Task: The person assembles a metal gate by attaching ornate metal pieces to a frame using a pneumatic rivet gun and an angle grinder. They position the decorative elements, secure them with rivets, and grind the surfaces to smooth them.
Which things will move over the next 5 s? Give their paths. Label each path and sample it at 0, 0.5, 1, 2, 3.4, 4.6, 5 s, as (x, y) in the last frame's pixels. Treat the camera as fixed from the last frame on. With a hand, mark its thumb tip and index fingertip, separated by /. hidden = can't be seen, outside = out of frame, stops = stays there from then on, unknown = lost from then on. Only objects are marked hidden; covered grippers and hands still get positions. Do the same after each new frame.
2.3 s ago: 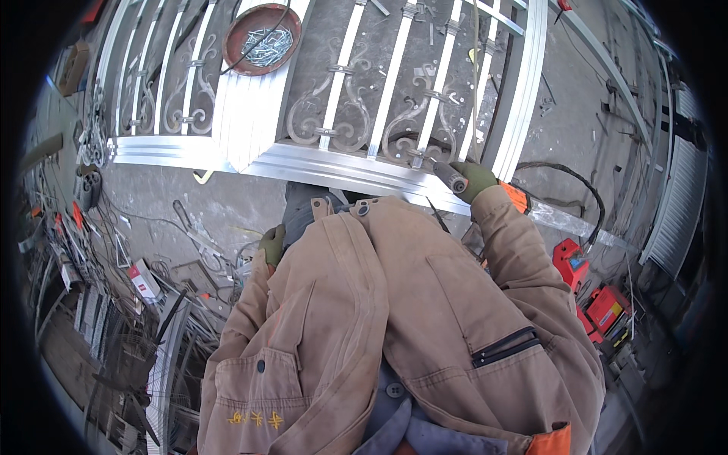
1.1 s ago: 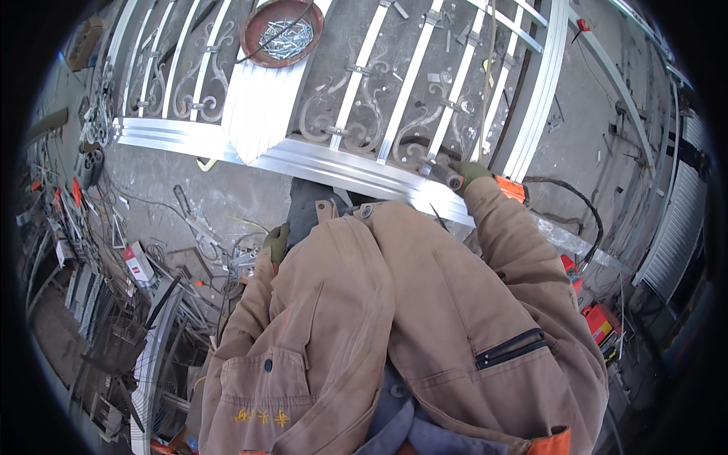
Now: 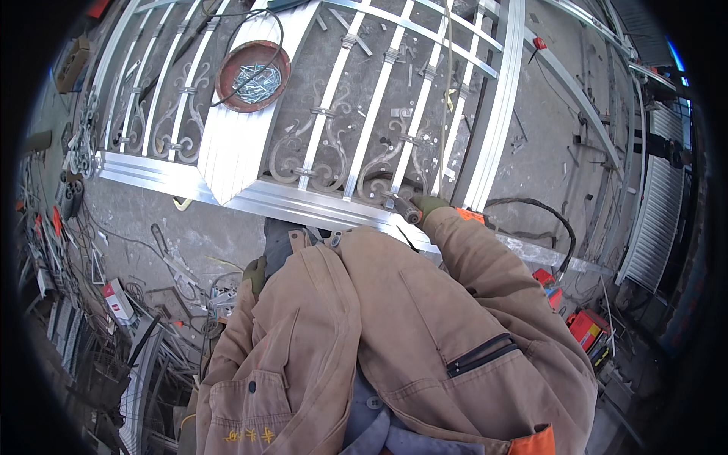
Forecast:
orange pneumatic rivet gun: (430, 212) (457, 191) (453, 166) (439, 146) (429, 147) (264, 193) (218, 162)
left hand: (262, 255)/(263, 259) (264, 255)/(264, 260) (264, 259)/(264, 263) (265, 263)/(266, 266) (255, 259)/(254, 264) (195, 303)/(204, 301) (183, 311)/(193, 310)
right hand: (408, 213)/(413, 208) (433, 183)/(435, 169) (437, 170)/(440, 153) (427, 158)/(429, 148) (421, 158)/(425, 147) (272, 198)/(269, 170) (219, 158)/(227, 146)

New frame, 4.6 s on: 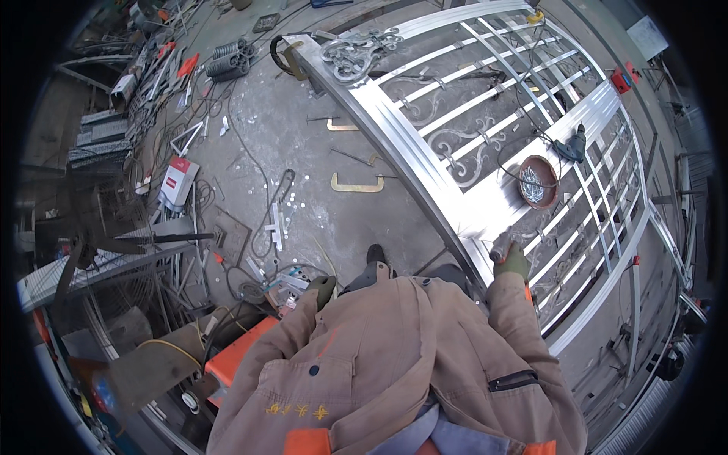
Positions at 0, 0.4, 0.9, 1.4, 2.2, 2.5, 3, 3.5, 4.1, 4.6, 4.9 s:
orange pneumatic rivet gun: (506, 255) (480, 205) (473, 206) (470, 207) (474, 217) stops
ornate silver metal scroll: hidden hidden hidden hidden (369, 48) (369, 48) (384, 44) (404, 60) (441, 48) (496, 49) (493, 40)
ornate silver metal scroll: (359, 53) (359, 53) (359, 53) (359, 53) (363, 57) (365, 57) (382, 52) (406, 67) (462, 105) (463, 127) (463, 121)
left hand: (335, 275)/(332, 279) (304, 267)/(304, 275) (297, 195)/(299, 208) (314, 80)/(306, 87) (340, 53)/(340, 50) (346, 46)/(344, 45) (362, 34)/(363, 39) (384, 46)/(385, 54) (416, 38)/(417, 46) (476, 44)/(479, 46) (467, 41)/(465, 43)
right hand: (504, 261)/(515, 244) (477, 202)/(487, 200) (466, 206)/(485, 198) (466, 211)/(489, 206) (354, 72)/(366, 84) (362, 71)/(364, 82) (390, 67)/(389, 70) (422, 77)/(422, 80) (461, 124)/(457, 128) (469, 153)/(459, 153) (473, 147)/(460, 148)

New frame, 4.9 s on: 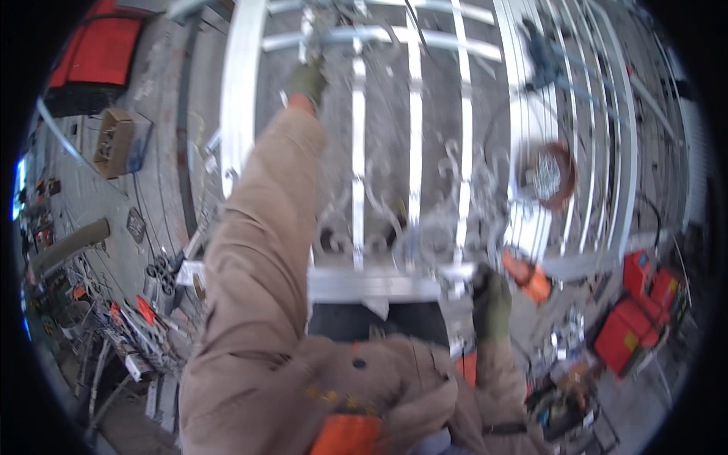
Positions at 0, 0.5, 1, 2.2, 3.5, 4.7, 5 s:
ornate silver metal scroll: (345, 19) (361, 55) stops
ornate silver metal scroll: (457, 237) (400, 219) (373, 230) (324, 251) (316, 227) stops
left hand: (320, 59)/(318, 61) (354, 245)/(342, 219) (293, 268)/(265, 241) (306, 276)/(312, 267) (285, 264)/(291, 261) (285, 270)/(292, 260) (285, 270)/(290, 260)
right hand: (496, 271)/(478, 267) (449, 245)/(430, 242) (409, 253)/(401, 247) (351, 279)/(358, 258) (353, 271)/(350, 265) stops

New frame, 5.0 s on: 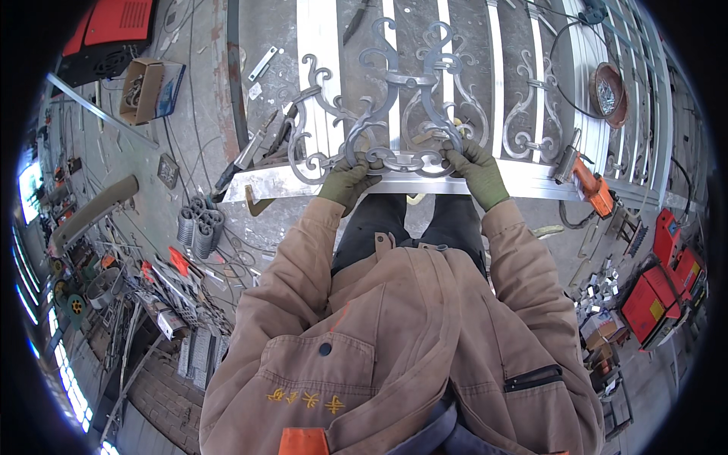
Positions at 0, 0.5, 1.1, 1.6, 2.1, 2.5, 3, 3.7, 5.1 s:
ornate silver metal scroll: (406, 111) (425, 113) (492, 113) (542, 130) (412, 98) (395, 92) stops
ornate silver metal scroll: (320, 121) (320, 121) (321, 114) (442, 4) (439, 13) stops
left hand: (364, 163)/(368, 153) (372, 157)/(372, 153) (307, 118)/(284, 120) outside (327, 90)/(325, 89) (383, 146)/(368, 139) (392, 134)/(376, 133) stops
right hand: (448, 151)/(443, 147) (466, 153)/(458, 147) (516, 156)/(510, 149) (553, 180)/(547, 172) (454, 133)/(445, 131) (434, 120)/(428, 120) (431, 120)/(439, 118) (432, 122)/(445, 124) (433, 123)/(446, 122)

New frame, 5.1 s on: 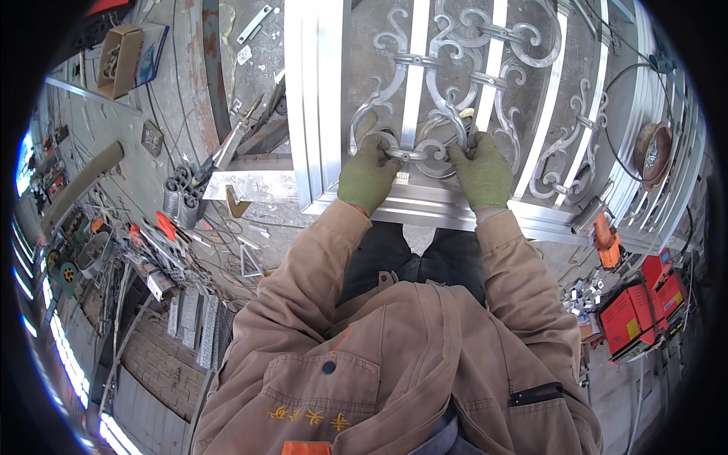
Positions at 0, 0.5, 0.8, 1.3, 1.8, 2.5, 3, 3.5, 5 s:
ornate silver metal scroll: (414, 98) (417, 117) (469, 164) (469, 231) (471, 259) (330, 159) (327, 168) stops
left hand: (399, 160)/(384, 146) (394, 185)/(384, 166) (388, 220)/(375, 190) (378, 233)/(388, 217) (353, 255)/(366, 235) (314, 183)/(317, 177) (313, 228)/(303, 221) (368, 308)/(366, 305) (290, 293)/(295, 290)
right hand: (454, 148)/(469, 147) (467, 154)/(462, 149) (490, 190)/(486, 179) (510, 252)/(504, 235) (512, 279)/(511, 256) (462, 247)/(472, 221) (476, 255)/(481, 230) (448, 259)/(452, 245) (288, 240)/(305, 224)

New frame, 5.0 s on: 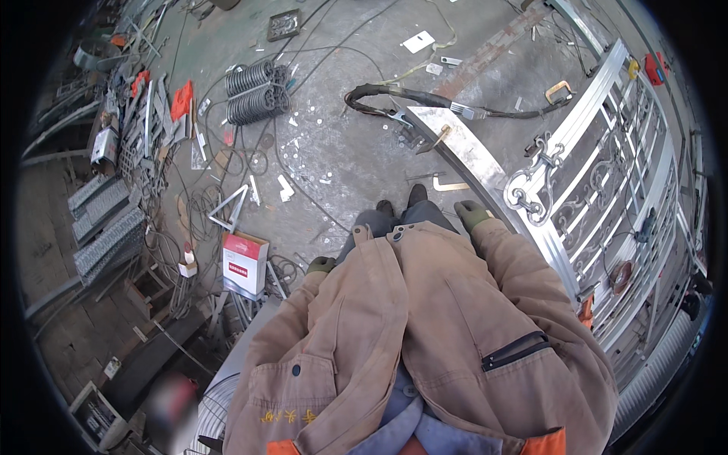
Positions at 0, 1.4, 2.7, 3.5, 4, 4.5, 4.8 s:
welding torch with black cable: (381, 110) (381, 110) (381, 110) (381, 110) (415, 69) (486, 44) (528, 51)
left hand: (334, 258)/(333, 261) (355, 184)/(347, 178) (336, 156)/(329, 156) (239, 101)/(237, 107) (250, 80)/(248, 85) (335, 11)/(328, 14) outside
right hand: (453, 203)/(458, 204) (355, 288)/(353, 290) (387, 281)/(387, 287) (363, 132)/(374, 141) (385, 58)/(394, 65) (481, 30)/(483, 43) (535, 44)/(532, 57)

